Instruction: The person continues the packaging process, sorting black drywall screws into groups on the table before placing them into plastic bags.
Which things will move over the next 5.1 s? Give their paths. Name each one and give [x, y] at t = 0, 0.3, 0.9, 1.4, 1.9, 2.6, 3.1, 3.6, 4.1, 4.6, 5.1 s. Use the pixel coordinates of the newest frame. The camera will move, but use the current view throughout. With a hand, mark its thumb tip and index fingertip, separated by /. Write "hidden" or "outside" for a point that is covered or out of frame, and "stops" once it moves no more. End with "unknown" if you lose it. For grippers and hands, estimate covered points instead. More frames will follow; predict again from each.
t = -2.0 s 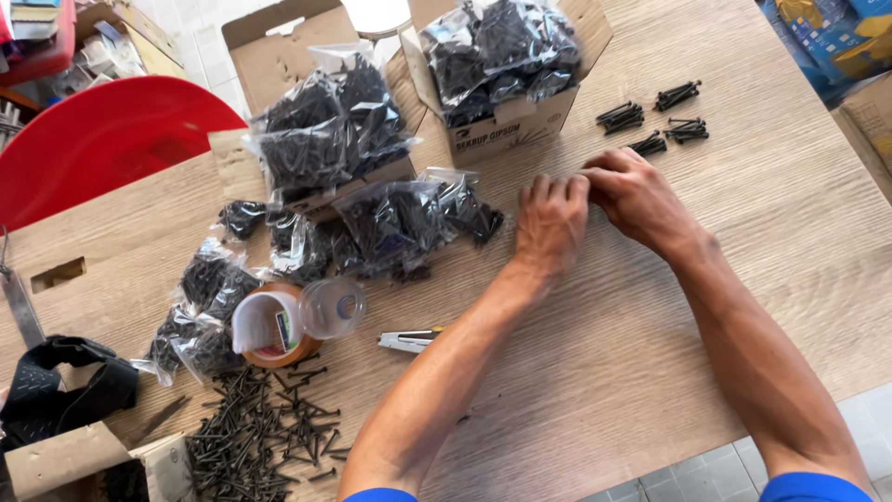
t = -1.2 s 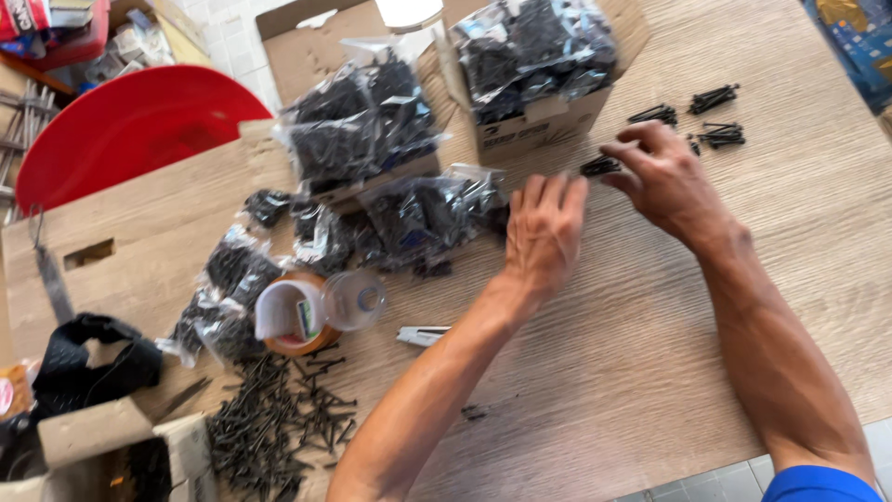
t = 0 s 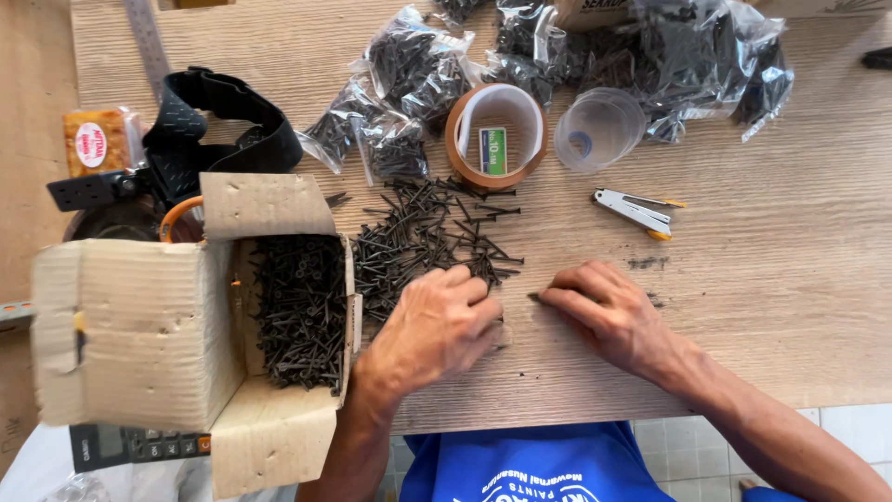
small bunch of black screws: [537, 297] [556, 288] [556, 287] [556, 287] [548, 320] [560, 323] stops
left hand: [497, 325]/[489, 315] [497, 324]/[481, 323] [504, 307]/[497, 322] [565, 328]/[558, 319] [544, 323]/[544, 302] [554, 322]/[537, 327] [550, 315]/[526, 314] [497, 265]/[489, 262] [464, 255]/[475, 243] [466, 258]/[469, 248] [468, 260]/[473, 251]
right hand: [550, 305]/[543, 301] [560, 305]/[559, 282] [562, 266]/[564, 259] [592, 309]/[591, 295] [564, 334]/[554, 315] [520, 239]/[506, 227] [538, 230]/[526, 221] [555, 234]/[541, 231] [557, 251]/[554, 241] [512, 228]/[524, 229] [530, 256]/[542, 253]

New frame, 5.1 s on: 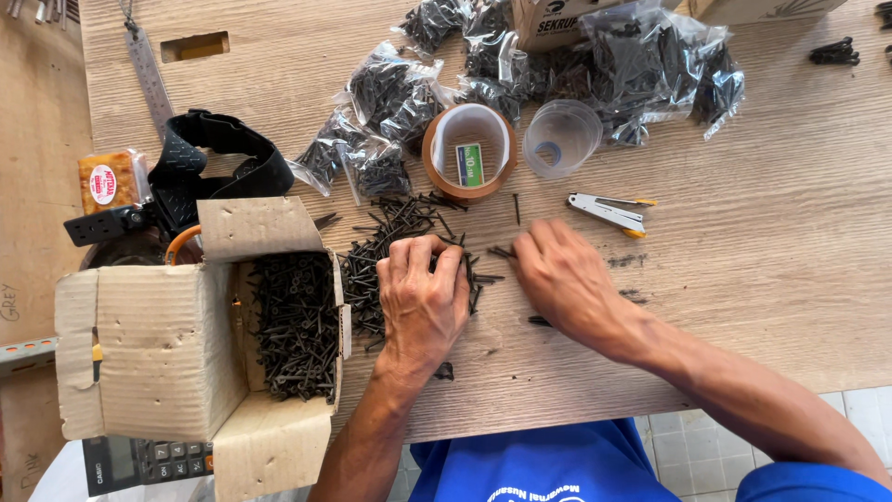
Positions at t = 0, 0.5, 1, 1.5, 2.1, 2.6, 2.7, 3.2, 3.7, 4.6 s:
small bunch of black screws: [539, 321] [539, 321] [539, 321] [539, 321] [545, 310] [554, 314] [565, 313] [666, 301] [826, 108] [848, 102]
left hand: [457, 266]/[460, 258] [487, 259]/[501, 240] [514, 236]/[542, 218] [522, 260]/[563, 191] [508, 260]/[546, 197] [543, 298]/[558, 281] [555, 330]/[558, 310] [640, 308]/[638, 310] [815, 162]/[798, 111] [822, 155]/[811, 102]
right hand: [517, 261]/[528, 256] [558, 271]/[571, 239] [559, 267]/[582, 226] [551, 259]/[561, 220] [537, 322]/[539, 293] [563, 320]/[557, 310] [572, 317]/[566, 303] [684, 308]/[668, 293] [817, 114]/[819, 95] [819, 124]/[832, 84]

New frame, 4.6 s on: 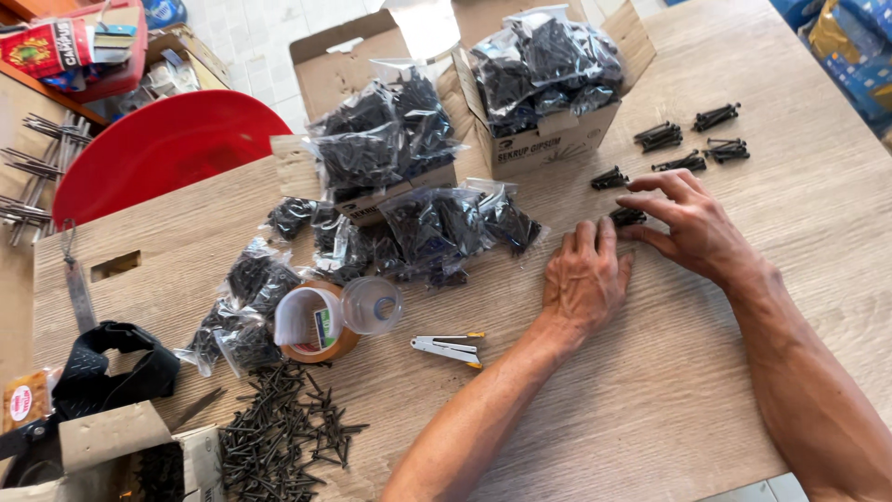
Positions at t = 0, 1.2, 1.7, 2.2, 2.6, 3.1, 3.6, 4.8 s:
small bunch of black screws: hidden hidden [402, 416] [401, 413] [396, 416] [392, 428] [388, 467] [397, 482]
left hand: [633, 257]/[607, 217] [262, 397]/[268, 391] [385, 446]/[368, 423] [387, 436]/[378, 422] [380, 437]/[374, 428] [373, 441]/[364, 438] [365, 468]/[372, 463] [371, 489]/[390, 483]
right hand: [627, 230]/[619, 200] [358, 441]/[312, 427] [419, 424]/[408, 394] [425, 406]/[418, 401] [411, 431]/[412, 429] [422, 444]/[422, 444] [410, 479]/[400, 479] [427, 409]/[419, 393]

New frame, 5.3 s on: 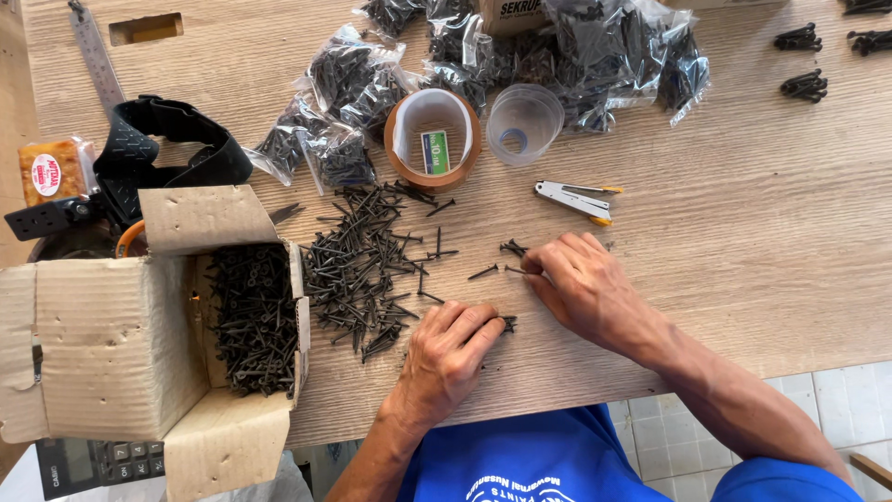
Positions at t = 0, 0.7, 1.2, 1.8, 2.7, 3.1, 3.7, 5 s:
small bunch of black screws: [506, 323] [507, 324] [499, 321] [591, 298] [793, 144] [813, 137] stops
left hand: [481, 328]/[500, 321] [484, 327]/[502, 324] [492, 326]/[488, 301] [566, 314]/[591, 294] [781, 167]/[800, 98] [775, 213]/[788, 203] [380, 209]/[369, 189] [484, 304]/[487, 258]
right hand: [528, 274]/[536, 270] [479, 264]/[481, 244] [499, 341]/[489, 307] [607, 311]/[590, 299] [802, 160]/[806, 122] [843, 138]/[847, 126] [446, 276]/[417, 228] [518, 279]/[526, 263]

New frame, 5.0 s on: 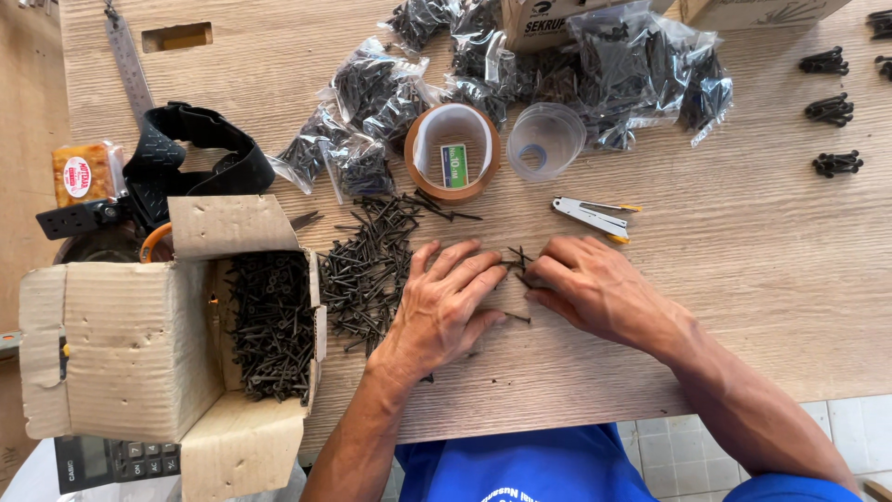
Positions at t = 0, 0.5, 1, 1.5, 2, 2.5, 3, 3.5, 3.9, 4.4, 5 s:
small bunch of black screws: [517, 269] [519, 275] [520, 277] [520, 280] [519, 285] [514, 294] [517, 310] [527, 328] [530, 333] [529, 337] [529, 349]
left hand: [499, 317]/[504, 273] [508, 294]/[509, 286] [509, 305]/[500, 305] [505, 300]/[502, 300] [505, 297]/[500, 300] [497, 299]/[487, 305] [516, 313]/[509, 301] [521, 328]/[506, 327] [515, 330]/[503, 339] [513, 338]/[510, 345] [503, 351]/[512, 350]
right hand: [533, 294]/[542, 278] [537, 296]/[542, 281] [540, 287]/[550, 278] [541, 288]/[549, 276] [540, 289]/[545, 274] [538, 290]/[547, 280] [535, 307]/[532, 306] [563, 270]/[570, 269] [528, 275]/[520, 281] [474, 247]/[460, 232] [529, 222]/[522, 215]

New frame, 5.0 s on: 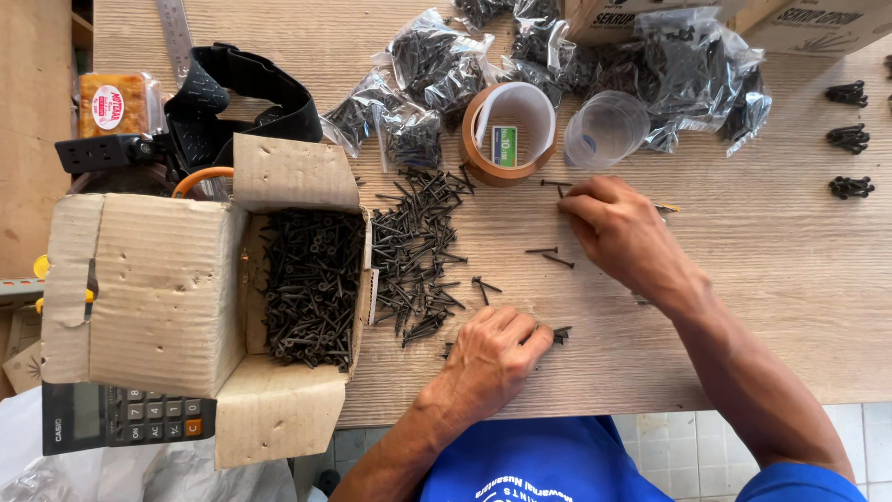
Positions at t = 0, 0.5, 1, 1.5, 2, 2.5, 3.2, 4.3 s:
small bunch of black screws: [559, 336] [560, 335] [558, 335] [558, 335] [559, 334] [553, 325] [560, 334] [839, 239]
left hand: [533, 337]/[541, 336] [532, 336]/[540, 337] [527, 333]/[537, 339] [527, 334]/[537, 336] [550, 336]/[546, 332] [550, 335]/[560, 295] [557, 339]/[563, 321] [808, 291]/[869, 239]
right hand: [567, 213]/[560, 206] [598, 245]/[583, 238] [555, 200]/[555, 193] [538, 245]/[533, 237] [553, 279]/[547, 276] [557, 349]/[556, 300] [584, 338]/[564, 315] [828, 242]/[842, 235]

